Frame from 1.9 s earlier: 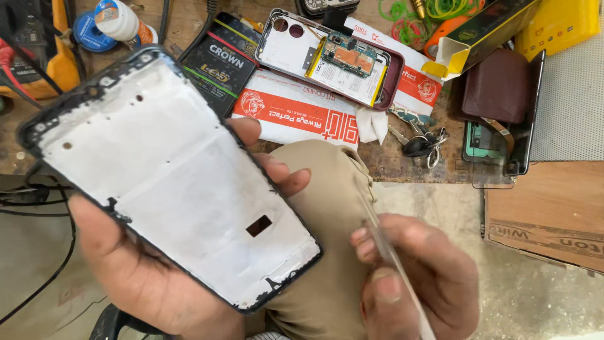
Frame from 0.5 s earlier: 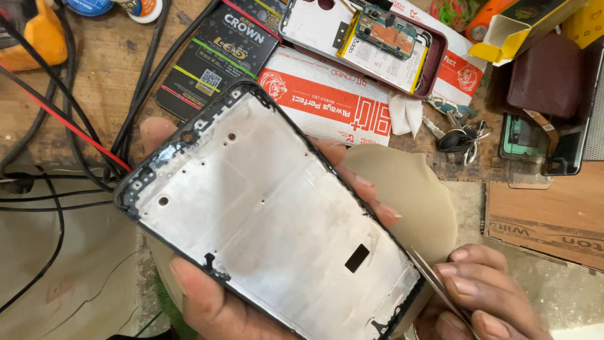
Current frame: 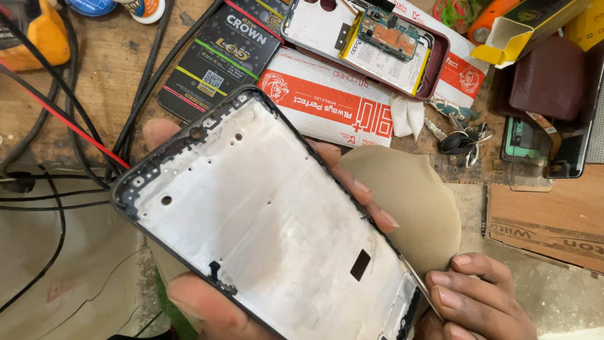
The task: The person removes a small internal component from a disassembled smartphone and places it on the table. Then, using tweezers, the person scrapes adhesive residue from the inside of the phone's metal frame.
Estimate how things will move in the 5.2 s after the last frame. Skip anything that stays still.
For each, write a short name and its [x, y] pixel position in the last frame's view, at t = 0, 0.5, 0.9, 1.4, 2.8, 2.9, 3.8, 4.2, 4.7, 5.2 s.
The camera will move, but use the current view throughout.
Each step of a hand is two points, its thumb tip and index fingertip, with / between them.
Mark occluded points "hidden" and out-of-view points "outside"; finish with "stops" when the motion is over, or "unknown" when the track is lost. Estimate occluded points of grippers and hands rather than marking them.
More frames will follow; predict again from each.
silver and black phone frame: [274, 222] [289, 217] [283, 222] [284, 221] [253, 248] [256, 247] [277, 248] [283, 246] [206, 222] [203, 166]
metal tweezers: [423, 288] [421, 268] [409, 247] [424, 275] [485, 212] [484, 209] [443, 217] [453, 243] [410, 138] [291, 63]
left hand: [164, 294]/[308, 157] [201, 291]/[254, 128] [152, 284]/[273, 133] [169, 277]/[307, 148] [144, 247]/[273, 164] [155, 240]/[285, 168] [186, 221]/[323, 189] [197, 236]/[321, 188] [111, 222]/[163, 131] [113, 157]/[146, 86]
right hand: [452, 319]/[452, 305] [431, 297]/[453, 295] [425, 291]/[441, 269] [403, 263]/[423, 249] [416, 211]/[474, 205] [417, 205]/[469, 198] [373, 197]/[396, 180] [366, 204]/[393, 195] [306, 189]/[291, 171] [239, 115]/[234, 100]

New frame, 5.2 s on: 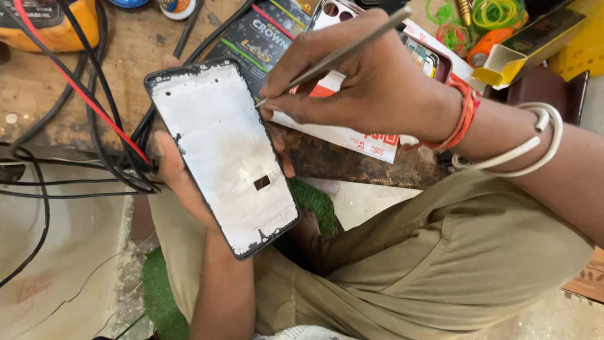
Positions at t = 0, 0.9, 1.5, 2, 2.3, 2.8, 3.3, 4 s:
silver and black phone frame: [226, 154] [227, 154] [228, 158] [232, 163] [242, 162] [239, 155] [258, 164] [261, 151]
metal tweezers: [335, 57] [360, 108] [352, 107] [360, 133] [367, 115] [323, 147] [295, 164] [287, 194]
left hand: [144, 137]/[178, 72] [153, 133]/[211, 86] [153, 134]/[226, 87] [160, 135]/[240, 104] [169, 135]/[256, 109] [160, 124]/[208, 67] [189, 126]/[249, 88] [202, 113]/[247, 76]
right hand: [278, 103]/[276, 88] [291, 135]/[286, 121] [289, 146]/[280, 128] [295, 163]/[283, 150] [296, 139]/[288, 127] [261, 154]/[250, 142] [237, 165]/[225, 157] [235, 191]/[222, 184]

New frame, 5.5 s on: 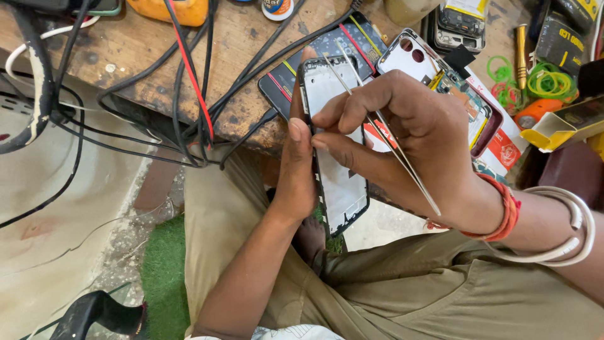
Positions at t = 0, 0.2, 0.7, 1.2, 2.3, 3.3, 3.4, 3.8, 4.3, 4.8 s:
silver and black phone frame: [335, 151] [333, 149] [313, 146] [319, 141] [328, 141] [338, 93] [341, 92] [340, 99] [336, 105] [326, 119]
metal tweezers: [385, 134] [378, 135] [376, 133] [383, 155] [421, 115] [452, 67] [460, 65] [458, 67] [452, 71] [435, 84]
left hand: [287, 135]/[307, 75] [285, 120]/[326, 86] [268, 123]/[311, 96] [277, 121]/[310, 86] [314, 139]/[257, 68] [247, 147]/[214, 69] [248, 136]/[216, 65] [258, 123]/[240, 58] [301, 126]/[271, 63] [306, 128]/[282, 80]
right hand: [325, 145]/[351, 127] [321, 145]/[346, 129] [344, 147]/[362, 134] [356, 156]/[364, 140] [345, 145]/[397, 121] [384, 89]/[427, 80] [384, 79]/[430, 72] [391, 81]/[429, 69] [389, 86]/[423, 73] [376, 106]/[406, 89]

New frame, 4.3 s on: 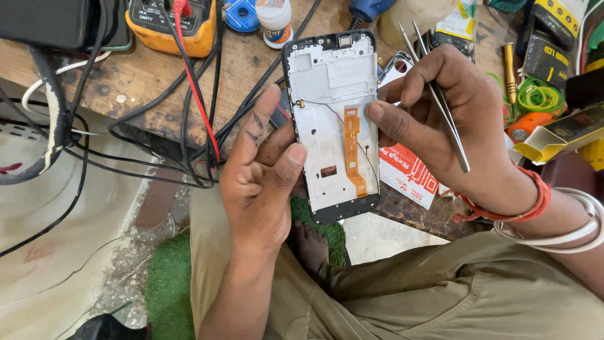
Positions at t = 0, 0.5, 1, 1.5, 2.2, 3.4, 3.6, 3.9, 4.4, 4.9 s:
silver and black phone frame: [332, 127] [323, 140] [325, 133] [348, 113] [374, 139] [358, 136] [363, 143] [355, 138] [337, 152] [336, 139]
metal tweezers: [438, 96] [423, 108] [427, 101] [448, 84] [434, 113] [477, 104] [474, 106] [466, 101] [467, 86] [452, 91]
left hand: [300, 149]/[271, 90] [304, 150]/[282, 105] [313, 154]/[291, 106] [331, 172]/[333, 124] [372, 211]/[364, 137] [322, 171]/[297, 134] [324, 179]/[307, 158] [317, 174]/[297, 148] [319, 174]/[290, 115] [258, 196]/[260, 90]
right hand: [380, 110]/[411, 98] [370, 128]/[397, 113] [372, 121]/[403, 109] [392, 96]/[431, 79] [377, 110]/[400, 100] [413, 130]/[438, 80] [407, 123]/[425, 76] [403, 123]/[424, 88] [398, 106]/[419, 81] [405, 91]/[411, 77]

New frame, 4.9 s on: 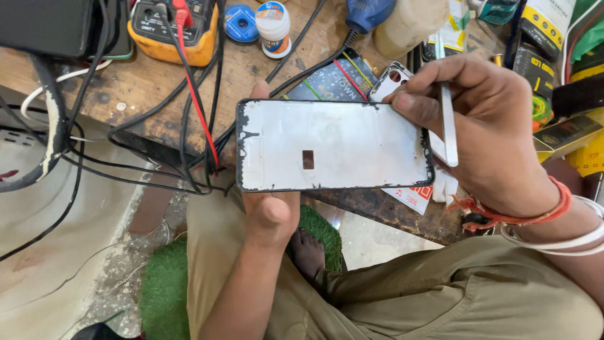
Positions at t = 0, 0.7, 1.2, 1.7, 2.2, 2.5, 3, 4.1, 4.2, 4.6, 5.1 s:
silver and black phone frame: [335, 144] [309, 156] [320, 167] [313, 163] [315, 169] [315, 168] [324, 170] [326, 165] [323, 165] [310, 166] [311, 168]
metal tweezers: [445, 99] [404, 122] [406, 121] [408, 124] [416, 133] [417, 136] [422, 130] [400, 131] [414, 121] [528, 98] [545, 106]
left hand: [261, 199]/[261, 97] [336, 210]/[294, 106] [342, 223]/[305, 111] [338, 217]/[296, 114] [332, 221]/[296, 116] [337, 217]/[296, 113] [347, 223]/[308, 118] [352, 208]/[304, 115] [349, 208]/[302, 113] [327, 213]/[295, 112] [327, 218]/[293, 112]
right hand: [401, 99]/[407, 85] [372, 138]/[373, 124] [360, 140]/[398, 125] [365, 144]/[402, 130] [371, 150]/[402, 132] [388, 160]/[403, 139] [374, 154]/[412, 135] [377, 163]/[388, 139] [384, 154]/[400, 127] [470, 89]/[507, 77] [474, 95]/[525, 86]

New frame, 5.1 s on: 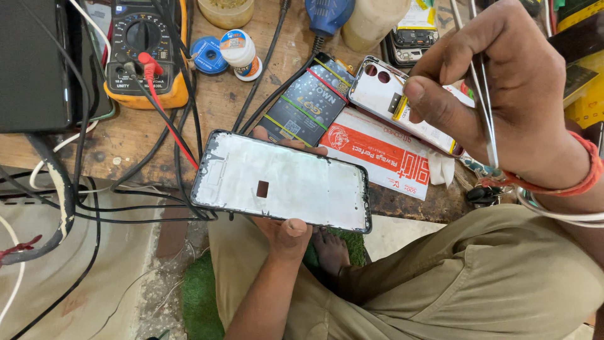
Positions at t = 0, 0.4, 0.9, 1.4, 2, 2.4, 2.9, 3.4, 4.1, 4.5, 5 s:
silver and black phone frame: [282, 182] [278, 186] [266, 189] [228, 227] [249, 244] [249, 242] [257, 217] [264, 216] [255, 246] [255, 251] [257, 256]
metal tweezers: [479, 80] [448, 121] [559, 158] [397, 252] [348, 245] [340, 242] [341, 220] [349, 220] [345, 244] [347, 246] hidden
left hand: [299, 228]/[260, 131] [296, 231]/[257, 136] [273, 228]/[247, 135] [259, 250]/[190, 184] [282, 260]/[202, 205] [284, 251]/[199, 204] [304, 222]/[213, 193] [303, 225]/[211, 195] [289, 260]/[207, 216] [287, 267]/[203, 214] [287, 276]/[205, 215]
right hand: [414, 83]/[455, 66] [401, 144]/[431, 125] [536, 265]/[538, 200] [390, 249]/[391, 231] [335, 241]/[342, 224] [327, 231]/[334, 220] [327, 212]/[338, 204] [333, 213]/[342, 198] [331, 236]/[338, 223] [333, 241]/[341, 228] [420, 234]/[413, 219]

